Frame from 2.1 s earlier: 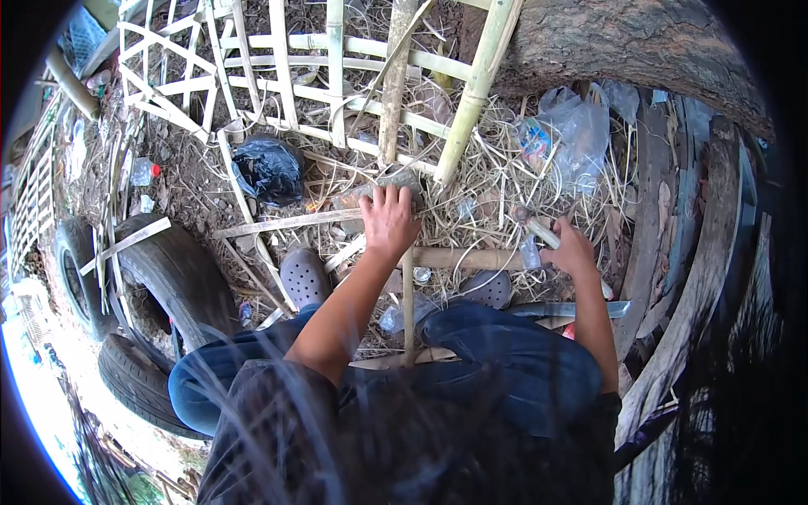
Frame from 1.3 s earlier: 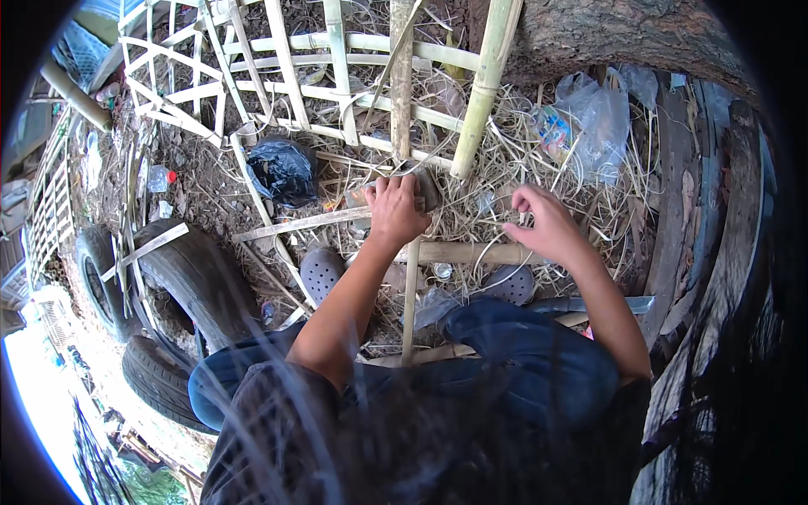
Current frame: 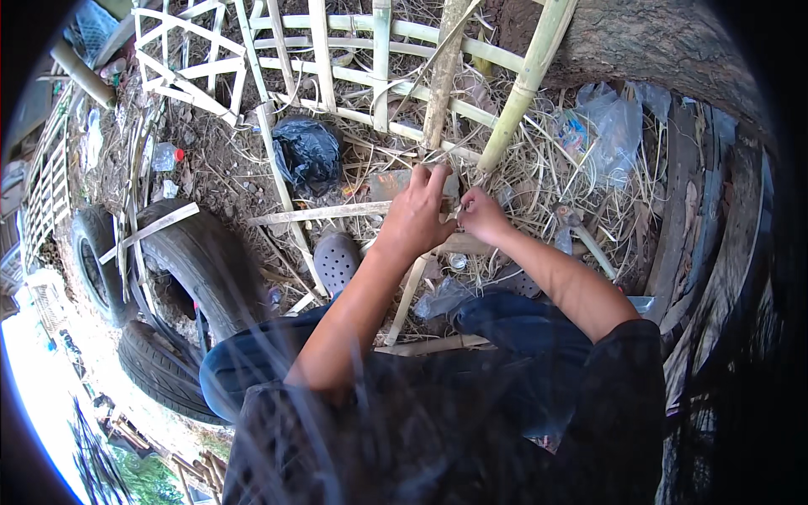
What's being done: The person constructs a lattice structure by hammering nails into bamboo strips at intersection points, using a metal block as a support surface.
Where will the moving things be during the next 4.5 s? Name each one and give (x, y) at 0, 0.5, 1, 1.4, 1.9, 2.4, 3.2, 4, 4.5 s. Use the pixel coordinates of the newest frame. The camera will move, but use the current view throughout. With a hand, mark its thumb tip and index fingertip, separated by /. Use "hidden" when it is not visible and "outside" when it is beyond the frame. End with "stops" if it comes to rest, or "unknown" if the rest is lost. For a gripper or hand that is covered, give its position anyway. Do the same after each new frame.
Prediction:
U-shaped bamboo strip frame: (343, 211) (331, 218) (196, 375) hidden (107, 399) (193, 459) outside (205, 445) (256, 317)
left hand: (448, 220)/(450, 173) (385, 229)/(382, 213) (412, 459)/(396, 404) unknown
right hand: (463, 212)/(468, 201) (407, 240)/(402, 247) (525, 394)/(464, 383) unknown

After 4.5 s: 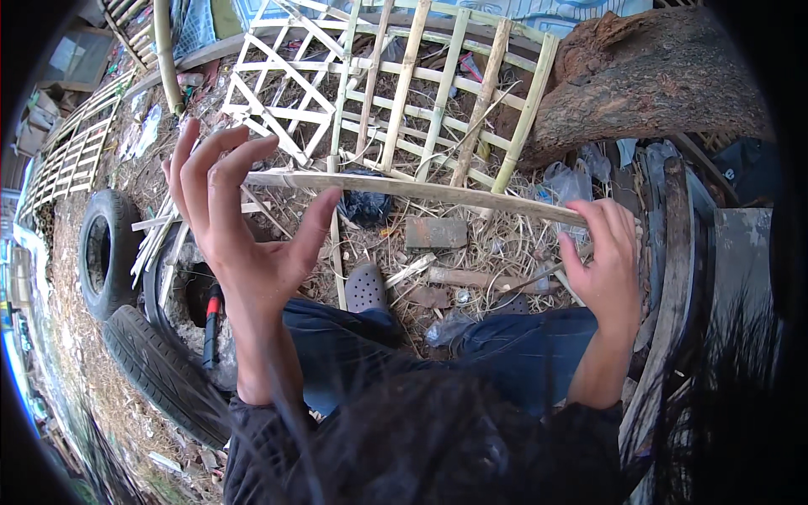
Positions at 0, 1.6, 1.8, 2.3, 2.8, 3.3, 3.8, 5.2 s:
U-shaped bamboo strip frame: (417, 189) hidden (527, 156) (516, 164) (523, 177) (530, 178) (517, 183) (481, 125)
short bamboo strip: (401, 274) (401, 274) (401, 274) (410, 270) (405, 317) (463, 303) (537, 295) (363, 245)
left hand: (337, 183)/(286, 141) (381, 266)/(376, 258) (389, 279)/(386, 268) (404, 284)/(399, 265) (410, 291)/(409, 277) (478, 285)/(482, 269) (519, 327)/(529, 310) (324, 275)/(298, 261)
right hand: (579, 235)/(577, 207) (580, 182)/(582, 173) (587, 180)/(590, 174) (596, 185)/(596, 181) (607, 191)/(609, 189) (615, 196)/(615, 192) (619, 204)/(622, 186) (580, 127)/(585, 104)

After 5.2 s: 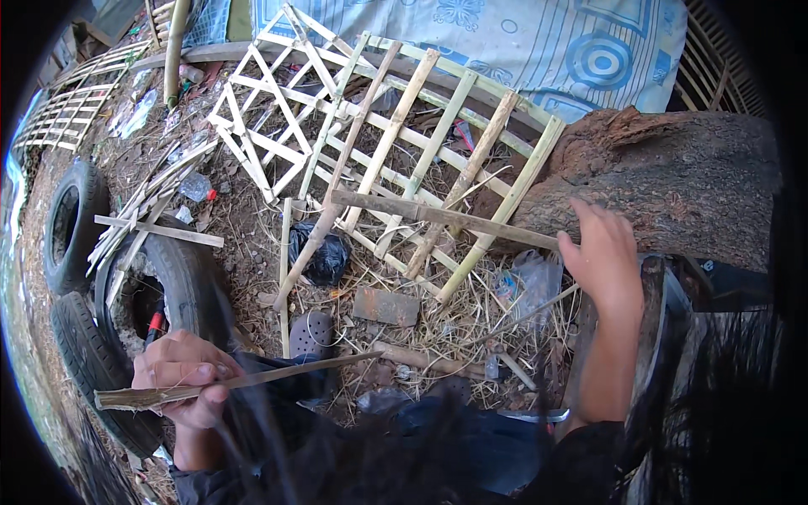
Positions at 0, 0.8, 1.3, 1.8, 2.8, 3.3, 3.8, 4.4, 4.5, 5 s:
U-shaped bamboo strip frame: (448, 217) (482, 213) stops
short bamboo strip: (259, 377) (175, 369) (156, 381) (161, 385) (156, 383) (185, 393) (191, 379) (314, 379) (312, 377) (269, 377)
square-grid bamboo lattice panel: (423, 158) (423, 150) (398, 106) (363, 133) (339, 89) (311, 26) (339, 40) stops
left hand: (222, 392)/(202, 365) (143, 386)/(139, 369) (137, 389)/(132, 377) (145, 397)/(138, 384) (130, 406)/(125, 386) (176, 407)/(163, 398) (162, 399)/(150, 373) (316, 384)/(299, 370) (320, 382)/(303, 368) (253, 417)/(222, 384)
right hand: (565, 232)/(578, 204) (519, 92)/(540, 85) (468, 17)/(506, 12) (453, 80)/(491, 69) outside (368, 26)/outside (554, 256)/(577, 197) (470, 384)/(487, 350) (466, 390)/(479, 356) (397, 324)/(398, 282)

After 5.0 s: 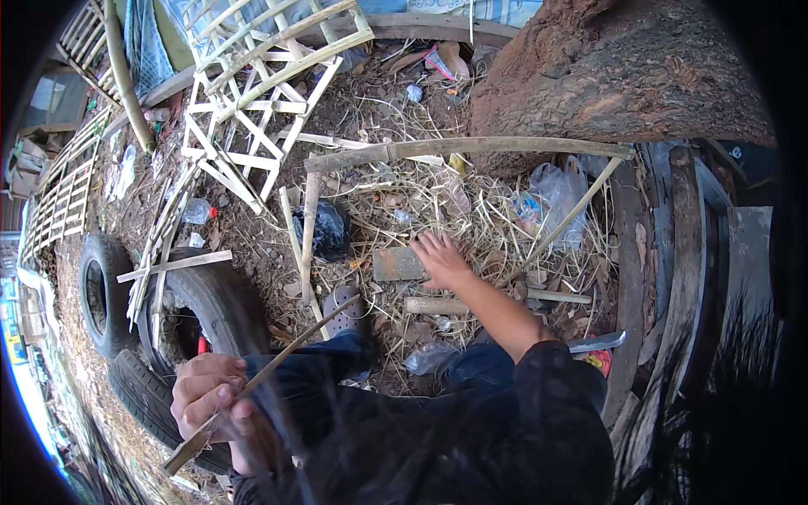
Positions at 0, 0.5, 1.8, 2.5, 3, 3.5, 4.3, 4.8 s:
U-shaped bamboo strip frame: (467, 144) (467, 144) (469, 153) (441, 161) (477, 181) (478, 254) (336, 218) (352, 242)
short bamboo strip: (265, 372) (301, 348) (588, 262) (651, 264) (629, 220) (650, 241) (457, 191) (449, 237)
gray rectangular block: (404, 263) (402, 245) (397, 229) stops
left hand: (252, 412)/(223, 388) (280, 428)/(248, 403) (328, 234)/(327, 217) (271, 275)/(271, 291) (316, 292)/(309, 301) (320, 304)/(310, 315) (275, 323)/(285, 345) (298, 319)/(292, 323)
right hand: (425, 282)/(413, 241) (428, 260)/(407, 228) (581, 296)/(572, 297) (627, 269)/(628, 268) (606, 214)/(607, 211) (633, 228)/(639, 217) (436, 204)/(443, 195) (431, 241)/(433, 235)

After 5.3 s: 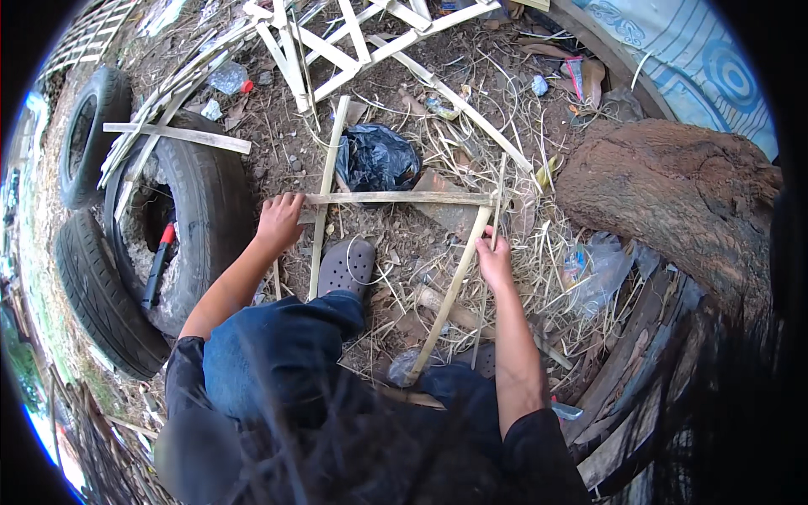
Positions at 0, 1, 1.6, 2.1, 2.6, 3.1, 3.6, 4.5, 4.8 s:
U-shaped bamboo strip frame: (379, 197) (398, 180) (395, 179) (395, 179) (396, 180) (392, 178) (395, 184) stops
short bamboo strip: (494, 240) (498, 248) (465, 269) (436, 282) (429, 296) (432, 285) (433, 284) (436, 288) (430, 290)
left hand: (300, 224)/(301, 197) (341, 188)/(350, 167) (374, 267)/(392, 243) (352, 283)/(366, 259) (394, 203)/(411, 191) (436, 192)/(442, 181) (432, 198)/(438, 186) (429, 199)/(443, 187) (436, 208)/(463, 183)
right hand: (477, 238)/(484, 227) (480, 250)/(487, 241) (479, 243)/(458, 259) (437, 261)/(426, 278) (436, 280)/(419, 297) (436, 274)/(420, 290) (438, 272)/(424, 288) (433, 275)/(435, 276) (443, 292)/(453, 286)

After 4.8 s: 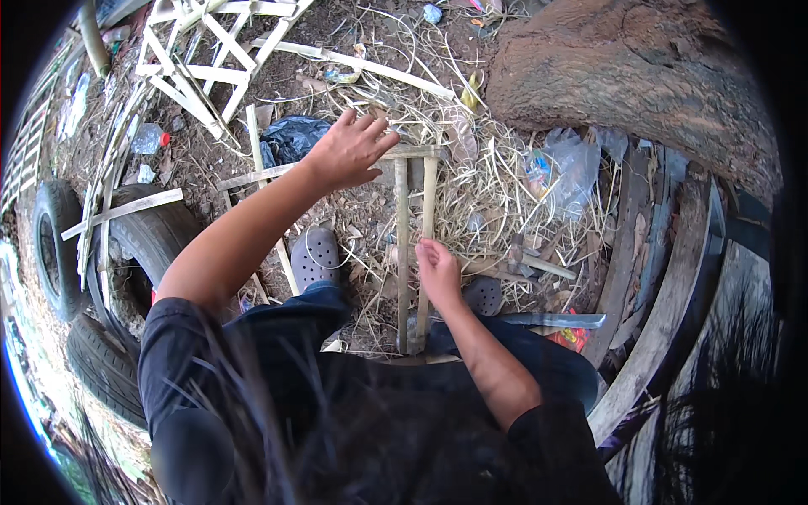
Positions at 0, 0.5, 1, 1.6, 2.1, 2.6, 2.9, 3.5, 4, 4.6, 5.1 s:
left hand: (374, 170)/(390, 137) (401, 227)/(377, 219) (413, 231)/(408, 239) (415, 225)/(415, 234) (419, 226)/(422, 233) (419, 232)/(421, 239) (424, 233)/(424, 239) (422, 233)/(425, 237) (419, 232)/(424, 237) (407, 226)/(400, 217) (343, 189)/(325, 167)
right hand: (415, 248)/(425, 238) (418, 247)/(424, 237) (430, 246)/(438, 229) (431, 248)/(439, 230) (434, 247)/(440, 231) (437, 249)/(443, 234) (440, 248)/(445, 234) (437, 251)/(441, 237) (436, 251)/(440, 235) (509, 235)/(513, 231) (558, 278)/(562, 268)

